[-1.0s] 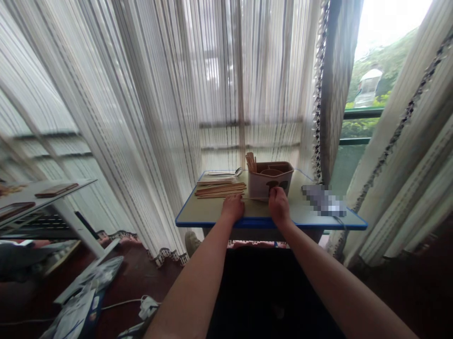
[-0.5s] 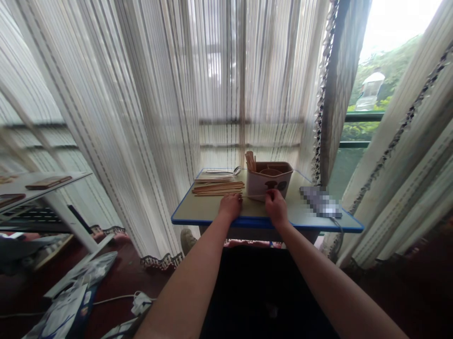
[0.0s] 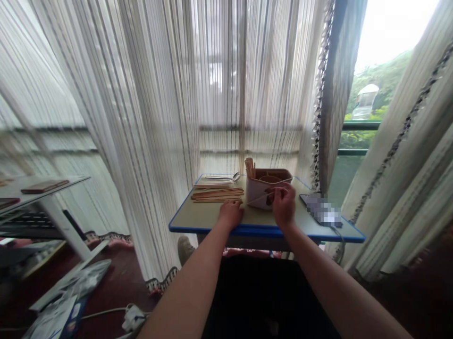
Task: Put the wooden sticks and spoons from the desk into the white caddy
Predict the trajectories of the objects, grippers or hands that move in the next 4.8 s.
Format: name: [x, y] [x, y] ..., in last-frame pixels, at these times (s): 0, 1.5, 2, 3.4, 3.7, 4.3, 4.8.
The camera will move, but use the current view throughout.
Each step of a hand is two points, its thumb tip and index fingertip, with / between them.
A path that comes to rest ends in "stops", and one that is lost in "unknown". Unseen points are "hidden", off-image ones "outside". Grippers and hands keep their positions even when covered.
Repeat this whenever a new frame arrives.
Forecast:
thin wooden stick: hidden hidden [221, 199] [224, 204] [225, 205] [224, 203] [226, 211]
left hand: [243, 208]/[242, 204] [241, 208]/[242, 209] [232, 198]/[232, 193] [230, 205]/[231, 201] [229, 205]/[228, 204] [233, 197]/[233, 199] [236, 208]/[235, 208]
right hand: [279, 187]/[283, 181] [250, 190]/[250, 177] [249, 203]/[245, 199] [255, 201]/[254, 197] [254, 202]/[252, 197] [249, 203]/[250, 201] [252, 205]/[250, 206]

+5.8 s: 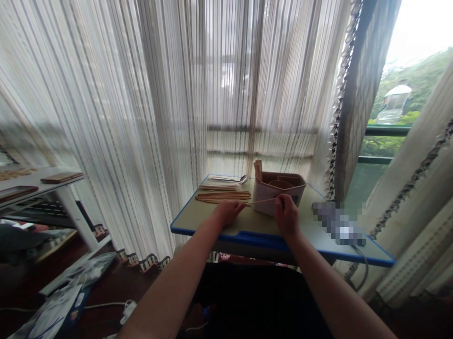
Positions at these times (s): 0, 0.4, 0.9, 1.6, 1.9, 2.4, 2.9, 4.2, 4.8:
thin wooden stick: [260, 201] [272, 197] [276, 189] [279, 189] [277, 187] [282, 161] [264, 171] stops
left hand: [245, 205]/[238, 211] [246, 205]/[239, 213] [244, 203]/[241, 210] [237, 197]/[236, 208] [245, 207]/[238, 207] [247, 209]/[235, 212] [247, 209]/[237, 205] [238, 205]/[238, 206] [241, 207]/[242, 208]
right hand: [279, 200]/[276, 199] [275, 199]/[277, 197] [263, 192]/[266, 184] [262, 191]/[258, 185] [253, 192]/[249, 186] [297, 138]/[290, 136] [271, 163]/[267, 167] [254, 214]/[254, 211] [256, 212]/[256, 212]

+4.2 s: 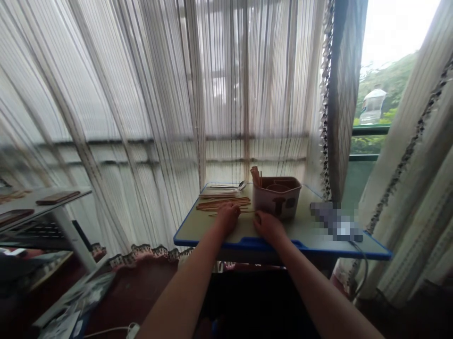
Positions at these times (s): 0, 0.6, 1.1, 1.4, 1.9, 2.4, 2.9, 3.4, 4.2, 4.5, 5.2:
thin wooden stick: [232, 214] [238, 214] [237, 215] [238, 214] [252, 210] [253, 210] [256, 212] [265, 186] [278, 176] [276, 171] [274, 176]
left hand: [239, 212]/[239, 212] [242, 213]/[243, 214] [243, 213]/[243, 214] [242, 213]/[243, 213] [239, 213]/[240, 211] [240, 213]/[242, 213] [243, 213]/[246, 213] [247, 217]/[244, 203] [249, 220]/[242, 209] [249, 221]/[242, 210] unknown
right hand: [256, 219]/[255, 216] [257, 217]/[257, 217] [256, 217]/[257, 220] [256, 217]/[257, 220] [271, 209]/[270, 210] [269, 209]/[271, 206] [268, 211]/[269, 205] [275, 174]/[275, 168] [287, 153]/[286, 152] [294, 149]/[292, 146] [263, 188]/[267, 169]

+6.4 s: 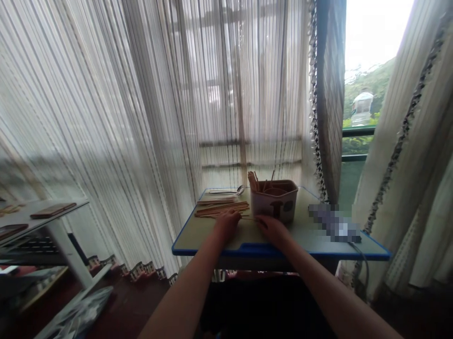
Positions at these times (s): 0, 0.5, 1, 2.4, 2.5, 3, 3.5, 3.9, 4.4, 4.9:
thin wooden stick: [237, 217] [243, 217] [254, 215] [269, 173] [270, 171] [263, 183] hidden hidden hidden hidden
right hand: [258, 223]/[255, 218] [262, 218]/[259, 218] [267, 216]/[265, 212] [284, 156]/[281, 154] [282, 155]/[278, 152] [262, 178]/[260, 179] [273, 171]/[282, 169] [252, 182]/[276, 170] [247, 185]/[266, 173] [242, 185]/[254, 173]

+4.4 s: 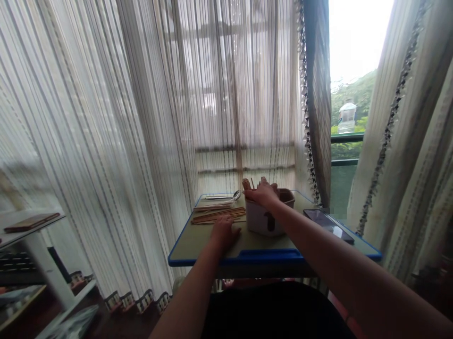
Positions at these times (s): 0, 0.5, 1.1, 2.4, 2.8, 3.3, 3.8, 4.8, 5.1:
thin wooden stick: hidden hidden hidden [223, 230] [222, 229] [225, 230] [229, 231] [247, 218] [264, 184]
left hand: [240, 229]/[235, 223] [238, 229]/[234, 224] [237, 229]/[233, 226] [226, 226]/[224, 223] [228, 226]/[227, 225] [231, 223]/[230, 226] [235, 225]/[233, 229] [242, 225]/[244, 216] [242, 228]/[238, 211]
right hand: [245, 191]/[262, 179] [239, 191]/[250, 179] [239, 190]/[247, 186] [250, 231]/[248, 232] [251, 229]/[249, 230] [250, 228]/[248, 228] [253, 226]/[250, 226] [259, 214]/[256, 211] [284, 172]/[283, 163]

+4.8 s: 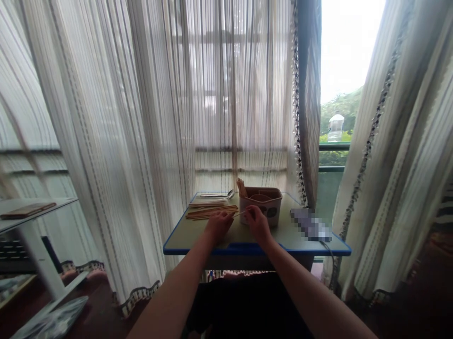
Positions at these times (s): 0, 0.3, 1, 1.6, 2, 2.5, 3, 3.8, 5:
thin wooden stick: [238, 213] [253, 182] [251, 189] hidden hidden hidden hidden hidden hidden
thin wooden stick: hidden hidden hidden hidden [218, 222] [226, 221] [225, 225] [237, 217] [246, 211]
left hand: [233, 220]/[236, 212] [233, 222]/[231, 207] [233, 222]/[228, 211] [225, 222]/[222, 219] [225, 220]/[225, 221] [229, 220]/[230, 221] [230, 225]/[230, 225] [229, 220]/[231, 220] [230, 221]/[230, 217]
right hand: [248, 210]/[247, 207] [271, 173]/[271, 165] [254, 181]/[253, 175] [257, 196]/[253, 183] [242, 226]/[239, 221] [245, 222]/[241, 223] [245, 227]/[242, 225] [251, 216]/[249, 216] [261, 209]/[260, 207]

